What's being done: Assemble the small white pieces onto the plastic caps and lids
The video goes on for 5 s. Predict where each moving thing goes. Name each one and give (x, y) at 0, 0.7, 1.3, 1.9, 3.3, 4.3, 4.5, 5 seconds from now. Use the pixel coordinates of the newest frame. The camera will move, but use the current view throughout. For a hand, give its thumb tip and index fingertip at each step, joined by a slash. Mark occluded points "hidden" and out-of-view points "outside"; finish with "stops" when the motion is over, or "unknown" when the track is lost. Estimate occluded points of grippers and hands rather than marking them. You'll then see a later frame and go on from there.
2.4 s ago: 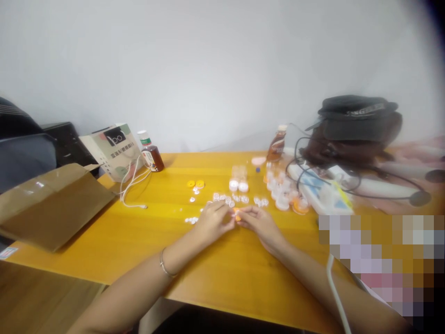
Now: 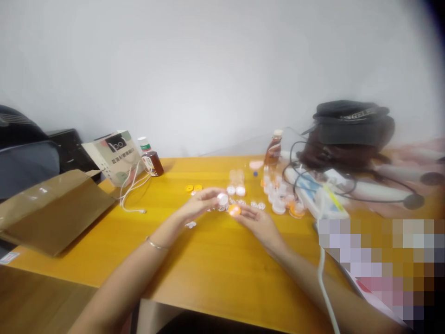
white round lid: (222, 199) (231, 211) (231, 218) (231, 220) (225, 225) (226, 231) stops
left hand: (221, 200)/(227, 192) (228, 215)/(237, 204) (227, 219)/(242, 213) (229, 223)/(236, 215) (230, 234)/(233, 225) (225, 239)/(229, 233) (233, 245)/(231, 231) (203, 206)/(207, 207)
right hand: (235, 215)/(234, 205) (235, 217)/(234, 206) (235, 220)/(232, 210) (234, 223)/(230, 213) (232, 229)/(234, 215) (250, 208)/(249, 208) (256, 210)/(253, 205) (249, 210)/(247, 216)

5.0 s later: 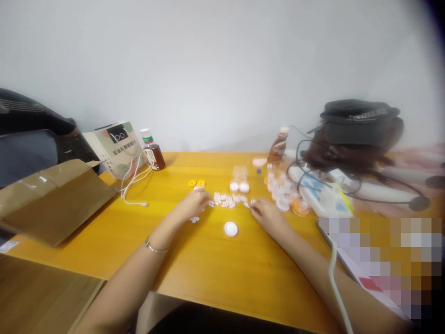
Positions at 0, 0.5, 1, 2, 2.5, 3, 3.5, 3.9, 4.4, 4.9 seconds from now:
small white piece: (252, 202) (248, 205) (238, 207) (234, 213) (237, 207) stops
small white piece: (211, 203) (213, 202) (227, 202) (232, 211) (236, 205) (236, 205) (234, 207) stops
small white piece: hidden hidden hidden hidden (219, 200) (219, 198) (228, 202) (232, 209) stops
left hand: (207, 201)/(210, 202) (211, 203)/(210, 205) (225, 204)/(230, 202) (233, 213)/(238, 210) (224, 204)/(228, 195) (217, 203)/(218, 204) (227, 205)/(227, 201) (231, 210)/(237, 208) (234, 211)/(236, 208) (235, 210)/(234, 201)
right hand: (253, 207)/(250, 212) (251, 208)/(252, 211) (239, 210)/(240, 209) (235, 214)/(237, 218) (241, 208)/(242, 206) (241, 207)/(243, 206) (237, 213)/(239, 207) (236, 215)/(235, 210) (235, 214)/(236, 211) (239, 210)/(239, 209)

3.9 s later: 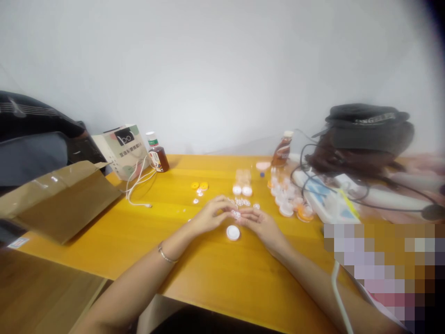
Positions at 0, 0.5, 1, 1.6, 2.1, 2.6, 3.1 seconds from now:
small white piece: (237, 215) (236, 215) (238, 213) (237, 213) (233, 227) stops
small white piece: (236, 214) (235, 215) (237, 212) (235, 212) (232, 226) stops
small white piece: (234, 212) (234, 213) (235, 211) (234, 210) (232, 225) stops
left hand: (234, 214)/(239, 211) (236, 215)/(239, 212) (237, 214)/(237, 204) (234, 212)/(238, 209) (234, 227)/(240, 229) (235, 229)/(238, 228) (232, 227)/(234, 227)
right hand: (239, 219)/(238, 213) (238, 218)/(238, 215) (241, 214)/(242, 213) (237, 221)/(239, 212) (234, 235)/(236, 230) stops

